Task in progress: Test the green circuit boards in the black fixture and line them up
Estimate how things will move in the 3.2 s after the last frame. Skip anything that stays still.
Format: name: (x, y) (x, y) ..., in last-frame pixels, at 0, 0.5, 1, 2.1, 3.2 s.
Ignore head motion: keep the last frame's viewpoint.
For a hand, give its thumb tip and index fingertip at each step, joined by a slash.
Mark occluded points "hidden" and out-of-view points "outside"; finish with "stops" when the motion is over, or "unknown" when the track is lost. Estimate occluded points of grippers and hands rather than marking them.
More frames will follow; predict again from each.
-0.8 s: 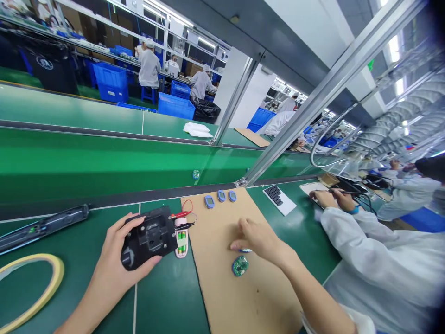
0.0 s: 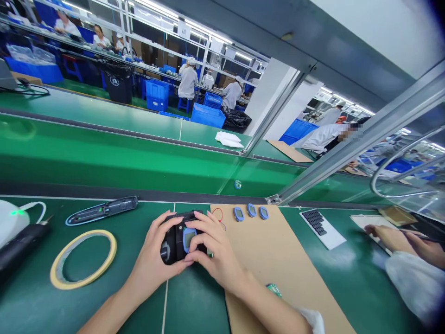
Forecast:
green circuit board with blue display: (190, 240) (192, 239) (196, 238) (218, 180) (218, 180)
green circuit board with blue display: (274, 291) (274, 291) (274, 291) (274, 291) (190, 239)
right hand: (186, 252)/(192, 253) (183, 248)/(190, 217) (181, 252)/(189, 218) (237, 229)/(241, 225) (188, 251)/(191, 248)

